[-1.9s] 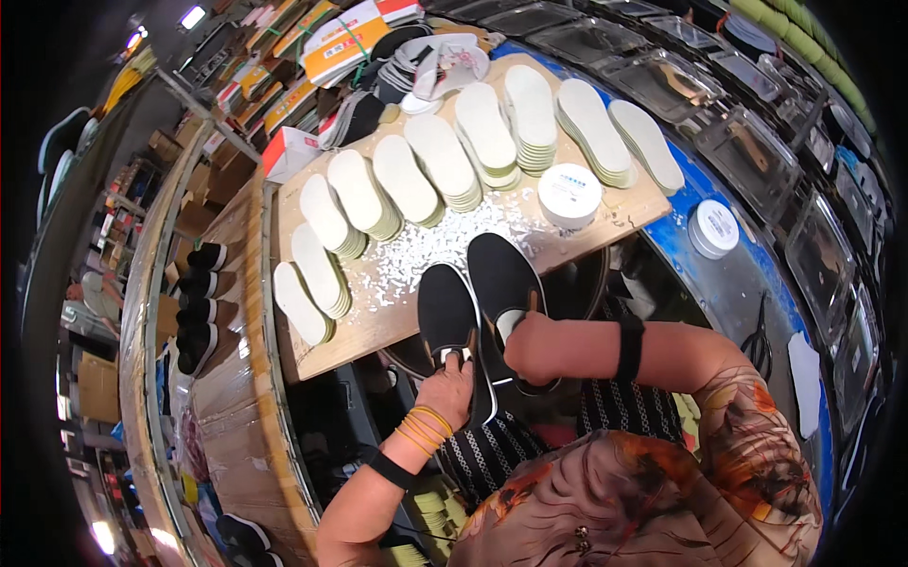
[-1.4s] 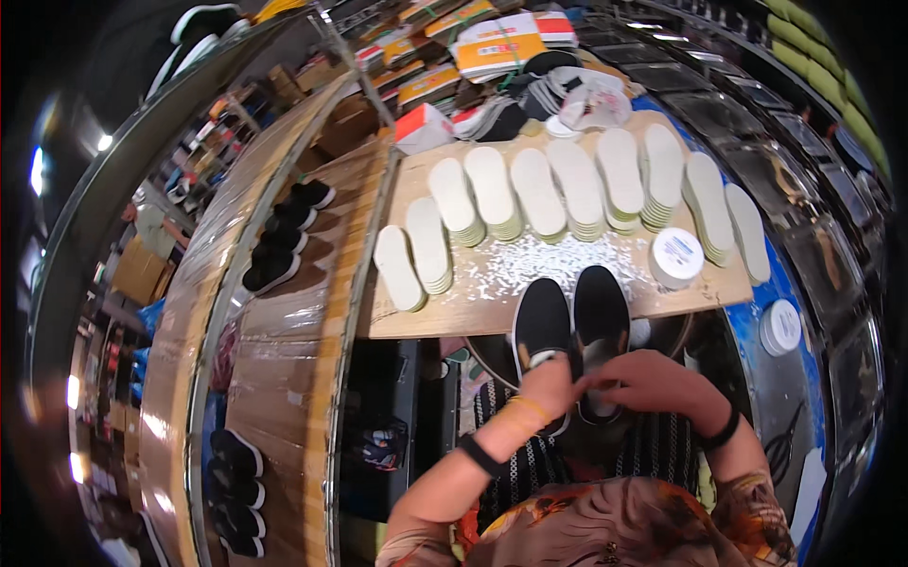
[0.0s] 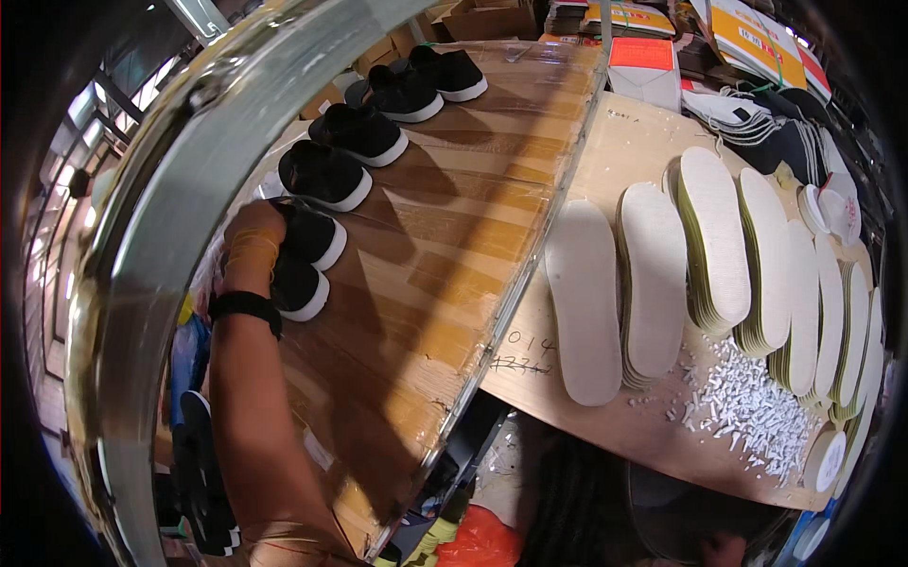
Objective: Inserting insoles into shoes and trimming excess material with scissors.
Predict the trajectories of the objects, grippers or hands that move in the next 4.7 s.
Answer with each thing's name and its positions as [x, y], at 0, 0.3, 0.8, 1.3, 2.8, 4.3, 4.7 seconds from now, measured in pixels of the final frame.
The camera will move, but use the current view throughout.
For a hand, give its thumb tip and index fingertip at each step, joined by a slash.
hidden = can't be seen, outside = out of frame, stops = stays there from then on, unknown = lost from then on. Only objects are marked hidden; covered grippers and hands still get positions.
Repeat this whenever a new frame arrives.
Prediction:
pair of black slip-on shoes: [302, 258] [264, 287] stops
black embroidered shoe with white sole: [325, 176] [309, 186] [635, 270] [754, 522] outside outside outside
left hand: [272, 215]/[262, 212] [318, 194]/[302, 177] [601, 144]/[568, 151] [784, 414]/[770, 429] [757, 526]/[760, 516] [741, 545]/[749, 535] [736, 540]/[745, 528]
right hand: [706, 543]/[712, 537] [699, 544]/[709, 531] [698, 539]/[705, 541] [695, 538]/[699, 524] outside outside/[777, 566] outside/[787, 557]

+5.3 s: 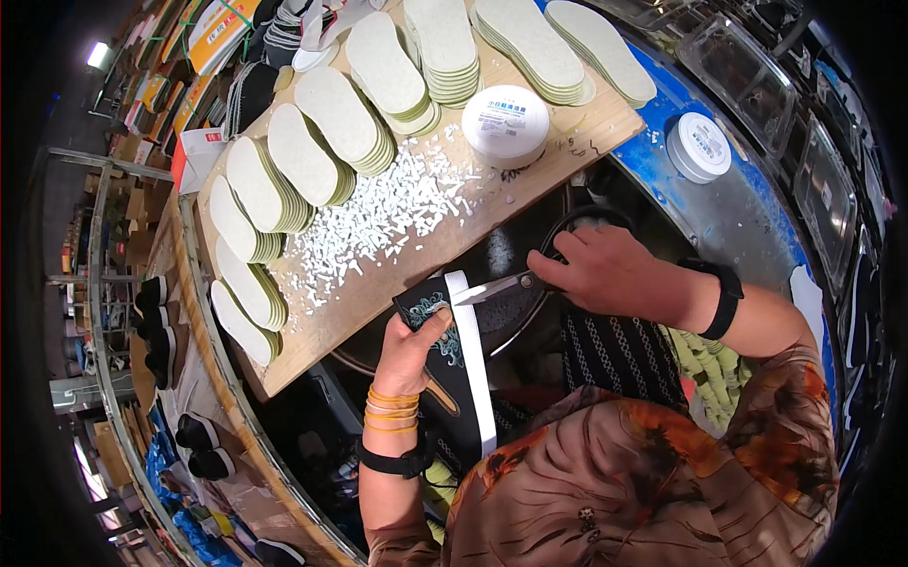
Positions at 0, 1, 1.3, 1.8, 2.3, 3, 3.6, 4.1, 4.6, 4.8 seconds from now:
black embroidered shoe with white sole: [453, 363] [465, 356] [467, 353] [464, 349] [462, 353] [465, 353] [455, 355] [457, 353] stops
black-handled scissors: [533, 278] [544, 276] [535, 268] [534, 278] [508, 276] [486, 279] [519, 285] stops
left hand: [449, 312]/[453, 298] [457, 310]/[458, 302] [457, 307]/[459, 298] [451, 305]/[452, 294] [442, 313]/[438, 303] [452, 316]/[451, 294] [441, 311]/[438, 308] [440, 313]/[440, 306] [444, 312]/[443, 310] [449, 309]/[448, 305]
right hand: [571, 278]/[540, 258] [585, 278]/[558, 258] [574, 270]/[552, 250] [565, 288]/[542, 264] [519, 316]/[517, 278] [510, 307]/[504, 278] [551, 307]/[545, 276] [570, 292]/[560, 273] [570, 293]/[545, 269] [568, 293]/[542, 270]

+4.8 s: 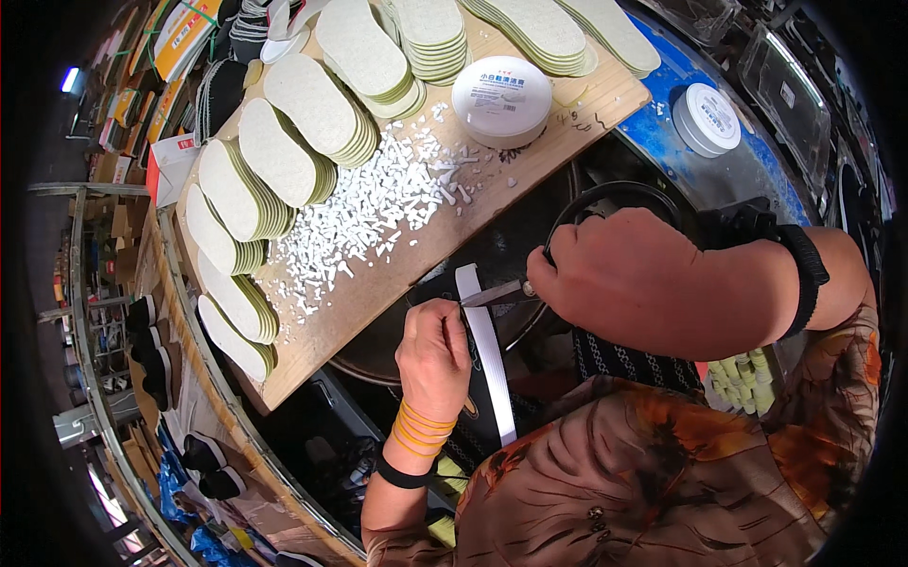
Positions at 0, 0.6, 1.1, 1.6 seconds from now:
black embroidered shoe with white sole: [474, 361] [471, 348] [462, 405] [151, 404]
black-handled scissors: [532, 288] [539, 286] [578, 237] [512, 205]
left hand: [453, 312]/[450, 307] [375, 353]/[375, 371] [461, 325]/[464, 318] [175, 399]/[171, 400]
right hand: [589, 291]/[559, 265] [600, 296]/[568, 265] [605, 292]/[587, 232] [526, 256]/[521, 198]

